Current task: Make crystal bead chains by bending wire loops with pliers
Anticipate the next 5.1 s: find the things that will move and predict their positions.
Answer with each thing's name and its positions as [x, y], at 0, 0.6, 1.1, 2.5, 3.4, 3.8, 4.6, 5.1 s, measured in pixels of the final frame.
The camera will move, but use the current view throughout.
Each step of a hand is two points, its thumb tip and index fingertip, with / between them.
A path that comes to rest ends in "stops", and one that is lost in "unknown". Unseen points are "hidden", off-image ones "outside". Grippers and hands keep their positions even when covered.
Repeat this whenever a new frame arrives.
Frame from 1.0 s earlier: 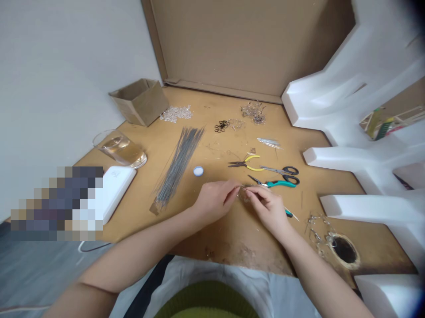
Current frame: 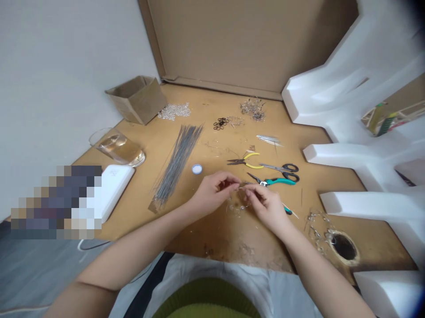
wire loop with crystal beads: [238, 200] [233, 201] [234, 200] [234, 201] [237, 200] [248, 192] [242, 192] [242, 195]
left hand: [238, 185]/[240, 185] [237, 182]/[234, 186] [239, 183]/[238, 188] [241, 182]/[240, 191] [240, 187]/[238, 196] [241, 186]/[243, 194] [240, 186]/[237, 190] [236, 193]/[235, 197]
right hand: [247, 192]/[241, 192] [243, 195]/[238, 196] [245, 198]/[237, 196] [242, 194]/[242, 205] [247, 194]/[241, 194] [243, 194]/[243, 189] [252, 189]/[250, 190] [248, 195]/[243, 183]

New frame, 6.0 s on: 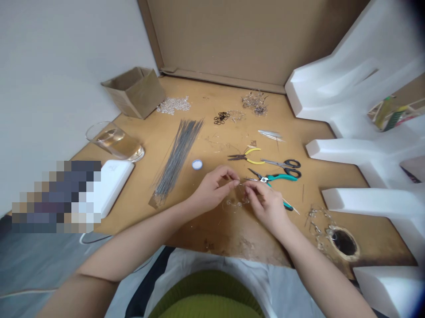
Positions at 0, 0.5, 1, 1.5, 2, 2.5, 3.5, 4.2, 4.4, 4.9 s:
wire loop with crystal beads: [236, 195] [232, 198] [232, 199] [224, 197] [222, 193] [220, 192] [219, 193] [220, 193] [222, 190] [233, 182]
teal-handled pliers: [270, 182] [270, 182] [270, 182] [266, 183] [272, 180] [263, 195] [259, 197] [258, 199] [260, 196] [276, 195]
left hand: [239, 181]/[237, 182] [237, 179]/[235, 180] [237, 183]/[236, 183] [232, 178]/[230, 178] [228, 175]/[227, 175] [227, 176]/[225, 174] [228, 177]/[226, 175] [229, 176]/[226, 175] [230, 173]/[226, 174] [231, 167]/[229, 170]
right hand: [248, 189]/[242, 188] [243, 194]/[239, 194] [245, 192]/[243, 190] [274, 196]/[272, 174] [283, 194]/[277, 187] [282, 207]/[270, 192] [278, 208]/[267, 198] [276, 211]/[275, 212] [276, 208]/[272, 204] [287, 208]/[282, 201]

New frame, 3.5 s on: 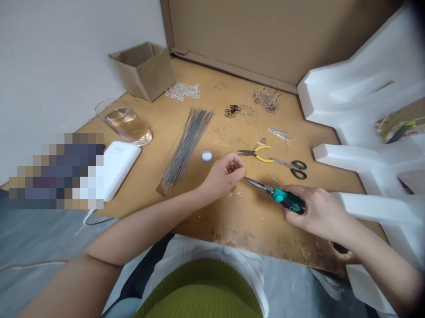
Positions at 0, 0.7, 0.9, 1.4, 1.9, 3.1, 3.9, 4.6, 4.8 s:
wire loop with crystal beads: [233, 186] [235, 187] [237, 184] [250, 178] [246, 179] [247, 187] stops
teal-handled pliers: [277, 194] [277, 197] [278, 194] [292, 194] [289, 199] [282, 199] [286, 200] [287, 203] [287, 204]
left hand: [244, 172]/[242, 170] [245, 171]/[242, 169] [247, 168]/[243, 169] [251, 162]/[246, 165] [247, 157]/[242, 164] [252, 168]/[245, 174] [252, 169]/[245, 180] [253, 173]/[247, 181] [252, 173]/[247, 182]
right hand: [289, 207]/[278, 196] [287, 209]/[286, 210] [287, 206]/[282, 202] [297, 207]/[291, 201] [297, 213]/[288, 200] [289, 210]/[285, 193] [292, 213]/[288, 196] [296, 216]/[293, 199] [296, 216]/[294, 199]

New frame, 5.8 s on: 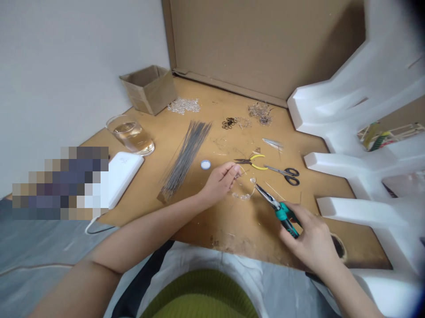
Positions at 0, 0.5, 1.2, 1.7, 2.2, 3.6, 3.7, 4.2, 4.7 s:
wire loop with crystal beads: [244, 185] [239, 184] [246, 192] [248, 178] [245, 184] [248, 182] [247, 178] [250, 175] [245, 182]
teal-handled pliers: [280, 209] [275, 206] [301, 193] stops
left hand: [240, 166]/[239, 176] [239, 164]/[237, 175] [245, 172]/[247, 180] [242, 168]/[243, 169] [244, 172]/[244, 171] [242, 174]/[235, 181] [241, 169]/[234, 178] [242, 170]/[236, 173] [243, 168]/[242, 168]
right hand: [283, 221]/[282, 205] [276, 215]/[279, 201] [264, 196]/[260, 187] [260, 179]/[256, 171] [259, 182]/[253, 174] [260, 180]/[256, 174] [260, 180]/[256, 174] [255, 184]/[252, 179] [256, 183]/[252, 182]

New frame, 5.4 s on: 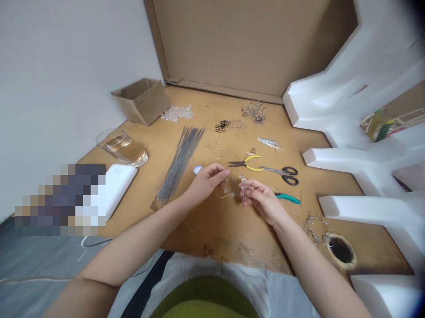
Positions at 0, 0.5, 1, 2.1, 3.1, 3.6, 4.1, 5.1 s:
wire loop with crystal beads: [230, 186] [231, 188] [231, 187] [230, 212] stops
left hand: [232, 171]/[226, 178] [231, 173]/[226, 178] [227, 167]/[225, 174] [240, 197]/[235, 203] [239, 201]/[242, 200] [239, 187]/[243, 188] [237, 185]/[240, 187] [238, 186]/[240, 189]
right hand: [245, 191]/[241, 186] [241, 187]/[238, 187] [242, 188]/[236, 191] [282, 170]/[279, 173] [266, 145]/[269, 140] [271, 139]/[269, 139] [278, 150]/[278, 150] [280, 153]/[284, 153]

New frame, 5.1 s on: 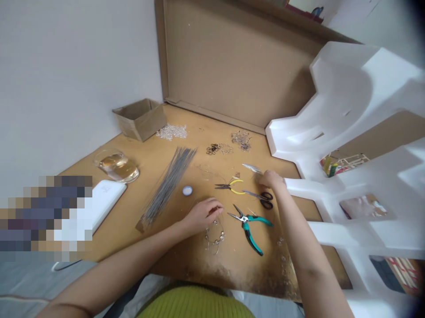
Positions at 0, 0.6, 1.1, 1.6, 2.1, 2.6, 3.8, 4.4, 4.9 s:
teal-handled pliers: [248, 224] [248, 224] [247, 224] [265, 205] [260, 208] [262, 209] [264, 194] [257, 207] [242, 214]
thin metal pin: hidden [241, 186] [247, 189] [251, 192] [248, 192] [246, 191] [238, 183] [236, 190] [240, 203]
left hand: [221, 209]/[223, 212] [244, 182]/[244, 183] [241, 185]/[246, 190] [242, 190]/[247, 197] [242, 192]/[248, 198] [241, 191]/[248, 197] [236, 184]/[243, 190] [238, 186]/[241, 193] [239, 201]/[239, 209]
right hand: [259, 179]/[263, 179] [242, 190]/[242, 190] [254, 237]/[250, 217] [278, 216]/[260, 210] [265, 221]/[253, 214] [265, 221]/[255, 214] [276, 197]/[266, 183] [260, 215]/[258, 208] [241, 216]/[241, 205]

